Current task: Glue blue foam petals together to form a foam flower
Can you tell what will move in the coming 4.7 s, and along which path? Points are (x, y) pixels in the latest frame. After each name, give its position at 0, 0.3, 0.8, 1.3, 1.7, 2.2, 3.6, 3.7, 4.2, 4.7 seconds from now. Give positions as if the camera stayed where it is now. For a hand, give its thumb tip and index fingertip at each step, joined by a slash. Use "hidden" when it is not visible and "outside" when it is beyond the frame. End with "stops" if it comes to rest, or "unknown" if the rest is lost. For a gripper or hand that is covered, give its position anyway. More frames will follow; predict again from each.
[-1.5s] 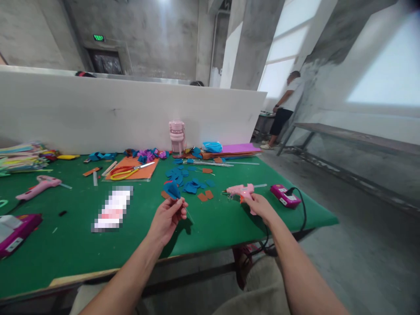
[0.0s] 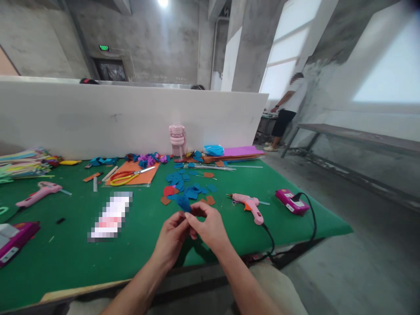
blue foam flower: (183, 203) (184, 204) (180, 202) (179, 202) (180, 203) (184, 204) (180, 213) (183, 211) (180, 203) (187, 202)
left hand: (192, 217)/(192, 222) (193, 220)/(193, 220) (189, 216)/(186, 218) (188, 215)/(186, 217) (188, 215)/(186, 217) (192, 219)/(193, 222) (170, 210)/(176, 208) (172, 210)/(177, 209) (186, 216)/(182, 219) (192, 220)/(188, 222)
right hand: (188, 214)/(188, 213) (190, 212)/(189, 214) (200, 205)/(193, 205) (192, 214)/(183, 206) (192, 211)/(187, 206) (189, 213)/(191, 213) (187, 213)/(189, 224) (191, 211)/(192, 225) (190, 212)/(189, 213) (185, 214)/(189, 213)

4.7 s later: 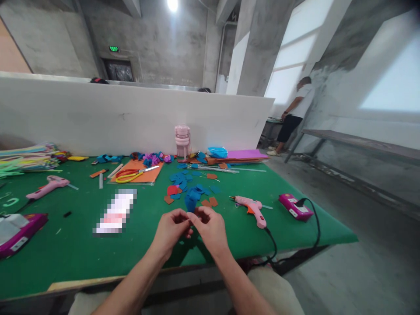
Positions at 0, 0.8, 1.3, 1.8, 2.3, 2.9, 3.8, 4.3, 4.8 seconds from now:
pink hot glue gun: (252, 205) (252, 205) (252, 205) (252, 205) (252, 205) (252, 205) (252, 205) (254, 207) (244, 200)
blue foam flower: (191, 201) (190, 203) (180, 192) (176, 186) (178, 187) (179, 188) (175, 185) (195, 202) (193, 200)
blue foam petal: hidden hidden hidden hidden hidden (198, 193) (191, 206) (186, 229) (187, 227)
left hand: (195, 219)/(191, 221) (194, 218)/(192, 221) (185, 209)/(182, 212) (181, 203)/(178, 205) (182, 204)/(178, 207) (183, 204)/(180, 208) (189, 203)/(185, 204) (191, 222)/(184, 225) (186, 219)/(185, 220)
right hand: (189, 213)/(192, 213) (194, 215)/(189, 213) (222, 191)/(218, 192) (213, 177)/(214, 174) (197, 190)/(199, 186) (203, 195)/(202, 196) (211, 205)/(210, 205) (255, 213)/(262, 218) (248, 209)/(246, 207)

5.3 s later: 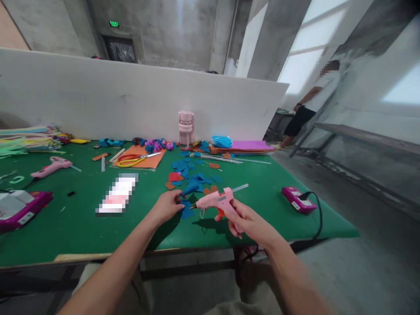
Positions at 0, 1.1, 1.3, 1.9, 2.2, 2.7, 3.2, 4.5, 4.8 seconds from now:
pink hot glue gun: (220, 202) (203, 205) (202, 205) (203, 205) (205, 203) (206, 202) (199, 204) (206, 202) (206, 202)
right hand: (225, 209)/(218, 205) (209, 216)/(204, 205) (209, 217)/(205, 209) (211, 216)/(208, 210) (213, 215)/(208, 206) (215, 214)/(210, 204) (210, 216)/(205, 208) (215, 213)/(211, 204) (216, 213)/(211, 206)

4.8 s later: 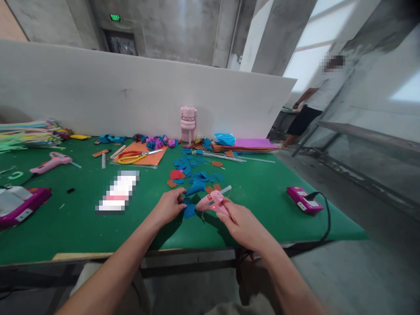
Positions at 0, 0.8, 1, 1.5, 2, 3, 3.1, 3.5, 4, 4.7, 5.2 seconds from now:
pink hot glue gun: (214, 202) (254, 191) (261, 196) stops
blue foam flower: (197, 186) (185, 176) (190, 178) (194, 180) (193, 181) (207, 186) (206, 186) (203, 183) stops
blue foam petal: (190, 211) (195, 203) (195, 203) (209, 197) (231, 180) (225, 181) (227, 181) (223, 181) stops
left hand: (185, 206)/(188, 197) (189, 197)/(188, 182) (193, 201)/(193, 184) (196, 197)/(196, 190) (198, 195)/(203, 197) (208, 204)/(213, 211) (207, 203)/(213, 212) (202, 199)/(207, 201) (204, 200)/(208, 200) (205, 200)/(210, 202) (205, 200)/(210, 204)
right hand: (220, 212)/(215, 205) (257, 193)/(261, 202) (240, 189)/(241, 186) (212, 197)/(212, 198) (227, 182)/(226, 184) (219, 186)/(220, 188) (222, 184)/(223, 186) (217, 185)/(216, 188) stops

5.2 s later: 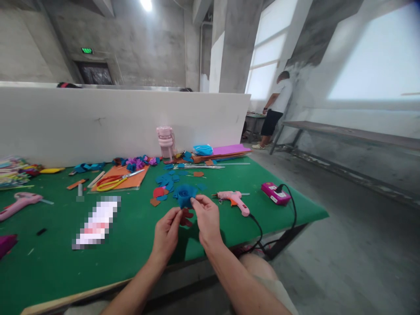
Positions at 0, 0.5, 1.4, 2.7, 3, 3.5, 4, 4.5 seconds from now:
left hand: (184, 213)/(190, 215) (184, 213)/(190, 213) (183, 212)/(188, 209) (184, 213)/(186, 212) (184, 212)/(186, 212) (183, 212)/(186, 212) (174, 205)/(177, 204) (175, 205)/(177, 201)
right hand: (192, 198)/(192, 200) (191, 199)/(192, 201) (191, 199)/(193, 199) (190, 200)/(189, 200) (190, 200)/(189, 200) (180, 209)/(183, 199) (182, 206)/(185, 201) (178, 211)/(180, 205)

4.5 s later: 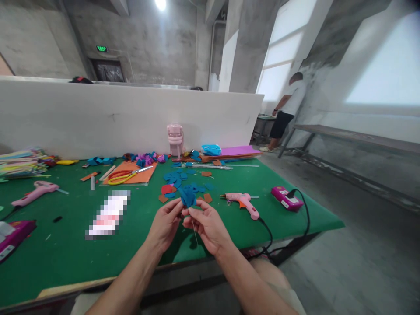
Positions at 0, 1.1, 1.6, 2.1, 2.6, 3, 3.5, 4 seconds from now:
blue foam flower: (188, 196) (185, 197) (184, 197) (184, 199) (175, 227) (177, 224) (182, 196) (172, 198)
left hand: (185, 203)/(187, 199) (185, 203)/(185, 204) (184, 204)/(184, 201) (187, 212)/(188, 204) (178, 215)/(181, 220) (178, 217)/(179, 216) (191, 212)/(192, 205) (184, 207)/(185, 202)
right hand: (189, 209)/(190, 203) (189, 209)/(192, 203) (191, 211)/(187, 203) (191, 206)/(193, 203) (187, 229)/(185, 226) (188, 224)/(186, 223) (189, 207)/(190, 203) (199, 202)/(200, 200)

